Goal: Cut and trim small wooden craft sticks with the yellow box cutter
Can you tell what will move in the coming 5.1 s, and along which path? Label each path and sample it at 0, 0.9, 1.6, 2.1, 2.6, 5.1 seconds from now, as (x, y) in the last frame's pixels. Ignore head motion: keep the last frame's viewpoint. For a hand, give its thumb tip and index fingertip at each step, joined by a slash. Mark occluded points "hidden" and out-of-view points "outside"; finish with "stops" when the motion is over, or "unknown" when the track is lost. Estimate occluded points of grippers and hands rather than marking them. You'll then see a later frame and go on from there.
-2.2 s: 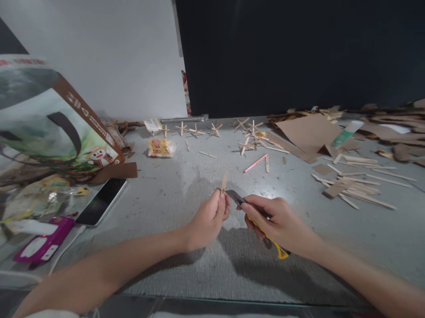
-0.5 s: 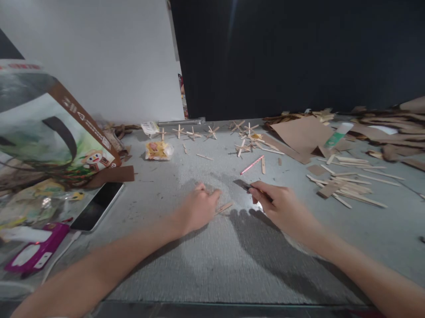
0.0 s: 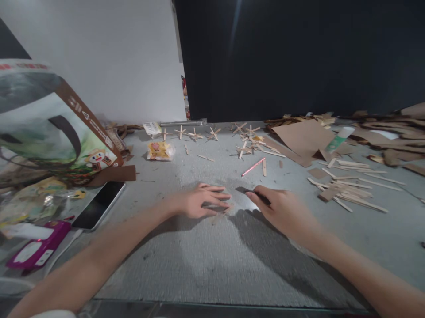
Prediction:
yellow box cutter: (259, 198) (247, 203) (257, 195) (258, 194) (257, 195) (255, 173)
small wooden craft stick: (221, 213) (228, 209) stops
left hand: (219, 214)/(232, 211) (234, 221)/(234, 202) (235, 220)/(232, 202) (234, 219)/(231, 201) (235, 220)/(232, 201) (266, 174)/(270, 180)
right hand: (247, 193)/(255, 203) (247, 203)/(245, 207) (240, 202)/(245, 202) stops

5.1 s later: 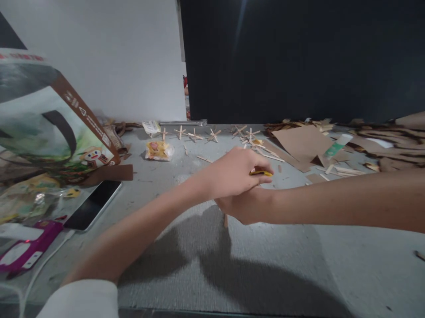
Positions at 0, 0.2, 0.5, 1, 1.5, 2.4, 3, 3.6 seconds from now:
yellow box cutter: (256, 178) (252, 181) (232, 182) (242, 164) (238, 160) (232, 164) (231, 164) (248, 154)
small wooden craft stick: (226, 219) (226, 219) (226, 219) (226, 219) (226, 219) (226, 219) (226, 219) (224, 210)
left hand: (267, 180)/(271, 186) (263, 181)/(265, 188) (249, 165)/(247, 175) (250, 139)/(246, 141) (228, 118)/(217, 93) (201, 104)/(198, 93) (209, 116)/(213, 109) (226, 226)/(238, 208)

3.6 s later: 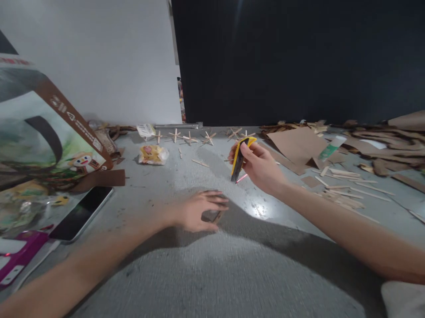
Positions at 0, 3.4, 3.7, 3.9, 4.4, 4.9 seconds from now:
yellow box cutter: (240, 159) hidden hidden hidden (238, 191) (237, 193)
small wooden craft stick: (217, 216) (222, 205) stops
left hand: (220, 233)/(232, 214) (233, 219)/(229, 197) (233, 219)/(229, 196) (233, 219)/(229, 197) stops

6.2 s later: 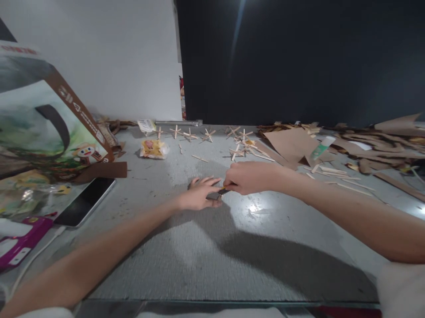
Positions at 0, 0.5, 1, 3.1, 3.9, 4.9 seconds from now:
yellow box cutter: (231, 185) (233, 185) (241, 191) (236, 190) (233, 188) (233, 188)
left hand: (225, 206)/(225, 195) (230, 206)/(223, 191) (230, 204)/(224, 186) (230, 206)/(227, 187) stops
right hand: (232, 186)/(244, 192) (231, 186)/(244, 194) (235, 190)/(233, 199) (238, 187)/(246, 196) stops

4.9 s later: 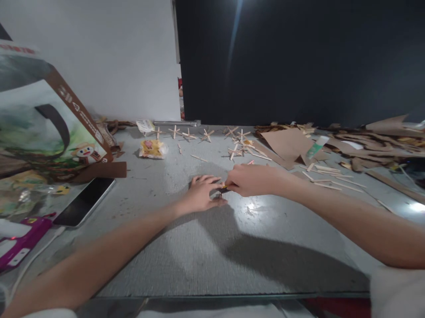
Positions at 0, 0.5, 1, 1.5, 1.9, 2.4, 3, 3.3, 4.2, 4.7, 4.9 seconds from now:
yellow box cutter: (232, 186) (241, 189) (246, 181) (244, 186) (243, 186) (244, 185) (243, 185) (240, 192) (235, 196) (225, 193) (223, 194)
small wooden craft stick: (220, 193) (221, 195) (221, 195) (220, 195) (222, 193) (221, 188) (224, 193) (215, 198) stops
left hand: (228, 203)/(226, 188) (204, 185)/(215, 178) (228, 209)/(216, 199) (215, 192)/(216, 196) (225, 210)/(230, 199) (228, 210)/(229, 194) (223, 210)/(229, 201) (217, 212)/(217, 211) (216, 211)/(215, 184) (220, 214)/(215, 177) (220, 214)/(215, 176)
right hand: (235, 185)/(242, 194) (235, 188)/(230, 195) (241, 181)/(234, 179) (239, 184)/(233, 184) (239, 185)/(234, 185) (240, 184)/(235, 184) (237, 185)/(233, 187) (235, 194)/(228, 191) (231, 196)/(224, 197) (229, 192)/(234, 198) (230, 189)/(232, 195)

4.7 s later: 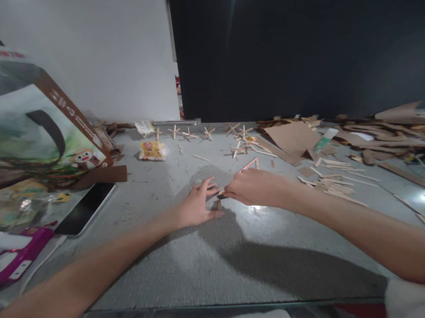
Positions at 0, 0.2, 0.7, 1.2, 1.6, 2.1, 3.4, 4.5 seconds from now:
yellow box cutter: (230, 193) (228, 195) (224, 194) (223, 194) (232, 195) (240, 180) (232, 139) (229, 154)
small wooden craft stick: (218, 202) (218, 202) (217, 201) (217, 199) (230, 203) (230, 203) (224, 175) (223, 173)
left hand: (225, 216)/(218, 177) (226, 216)/(218, 177) (221, 216)/(221, 180) (223, 212)/(218, 188) (211, 195)/(214, 181) (212, 197)/(214, 182) (231, 182)/(221, 178) (228, 181)/(220, 173)
right hand: (234, 193)/(239, 198) (235, 190)/(237, 196) (231, 190)/(230, 196) (230, 191)/(232, 195) (237, 187)/(244, 192) (241, 180)/(240, 180) (221, 121)/(231, 130) (224, 140)/(233, 147)

